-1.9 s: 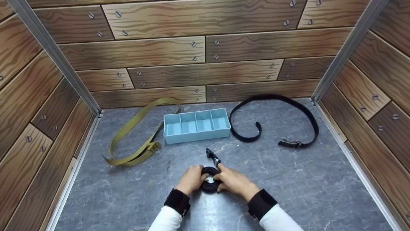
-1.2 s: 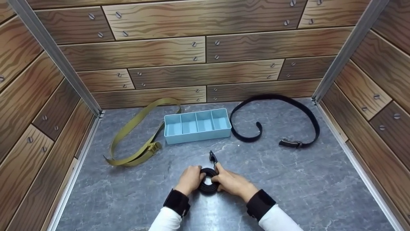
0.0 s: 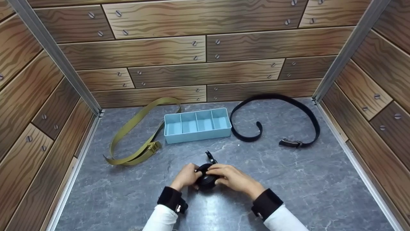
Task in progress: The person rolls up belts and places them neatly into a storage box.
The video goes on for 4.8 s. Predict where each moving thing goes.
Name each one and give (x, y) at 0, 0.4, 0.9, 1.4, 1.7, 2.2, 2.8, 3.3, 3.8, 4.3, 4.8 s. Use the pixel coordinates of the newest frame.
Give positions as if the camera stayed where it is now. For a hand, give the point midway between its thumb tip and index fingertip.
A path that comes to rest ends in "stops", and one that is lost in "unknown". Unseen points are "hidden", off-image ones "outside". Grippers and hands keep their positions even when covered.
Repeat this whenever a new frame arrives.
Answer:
black belt with clamp buckle: (206, 176) (209, 175) (213, 168) (212, 165) (212, 156) (213, 154) (212, 171) (208, 167) (193, 155) (187, 151) (176, 133)
light blue divided storage box: (197, 126) (197, 126) (197, 126) (197, 126) (197, 126) (197, 126) (197, 126) (197, 126) (197, 126) (200, 127) (203, 132)
left hand: (209, 176) (211, 176) (211, 165) (217, 166) (213, 158) (212, 156) (218, 168) (211, 165) (196, 154) (190, 150) (180, 132)
right hand: (217, 179) (219, 174) (223, 169) (219, 167) (222, 156) (224, 154) (220, 170) (216, 163) (223, 141) (227, 142) (231, 150)

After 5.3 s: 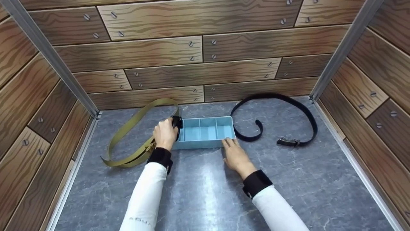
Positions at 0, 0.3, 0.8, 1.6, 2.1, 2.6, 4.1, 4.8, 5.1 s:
black belt with silver pin buckle: (271, 95) (271, 95) (271, 95) (271, 95) (271, 95) (271, 95) (271, 95) (273, 97) (272, 104)
left hand: (181, 126) (181, 126) (185, 133) (186, 138) (186, 143) (186, 141) (191, 175) (192, 176) (198, 173)
right hand: (229, 151) (229, 151) (230, 152) (229, 152) (229, 149) (228, 145) (258, 145) (249, 166) (240, 176)

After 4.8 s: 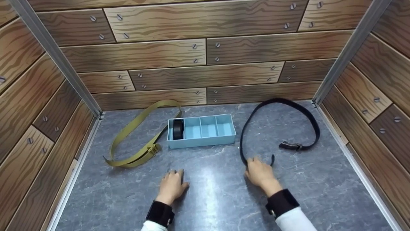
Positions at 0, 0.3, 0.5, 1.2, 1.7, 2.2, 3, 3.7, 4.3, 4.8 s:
black belt with silver pin buckle: (276, 101) (275, 107) (274, 110) (269, 116) (268, 116) (268, 116) (267, 117) (264, 120) (263, 120) (261, 122)
left hand: (193, 178) (199, 175) (207, 173) (212, 173) (212, 175) stops
right hand: (251, 169) (241, 179) (233, 184) (223, 177) (233, 168) (226, 174) (218, 173) (219, 179) stops

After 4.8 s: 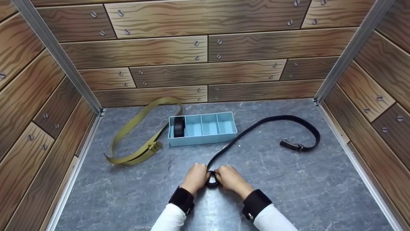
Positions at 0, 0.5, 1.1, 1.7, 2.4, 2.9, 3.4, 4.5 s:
black belt with silver pin buckle: (263, 121) (258, 123) (258, 123) (256, 125) (253, 127) (249, 129) (246, 130) (240, 137)

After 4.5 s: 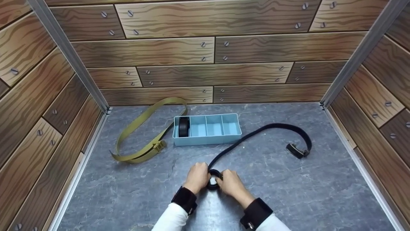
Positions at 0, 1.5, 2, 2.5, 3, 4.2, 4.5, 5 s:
black belt with silver pin buckle: (244, 139) (239, 142) (235, 143) (232, 146) (229, 147) (222, 153) (221, 153) (217, 158)

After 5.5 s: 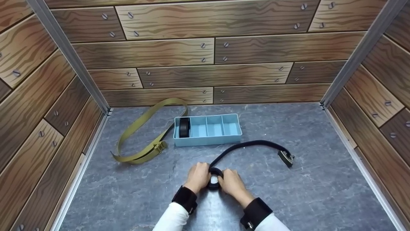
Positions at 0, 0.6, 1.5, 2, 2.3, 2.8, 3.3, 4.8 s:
black belt with silver pin buckle: (217, 160) (213, 164) (212, 167) (214, 168) (214, 169) (214, 168) (214, 170) (209, 168)
right hand: (225, 179) (226, 179) (229, 181) (229, 176) (230, 178) (226, 171) (227, 176) (266, 170)

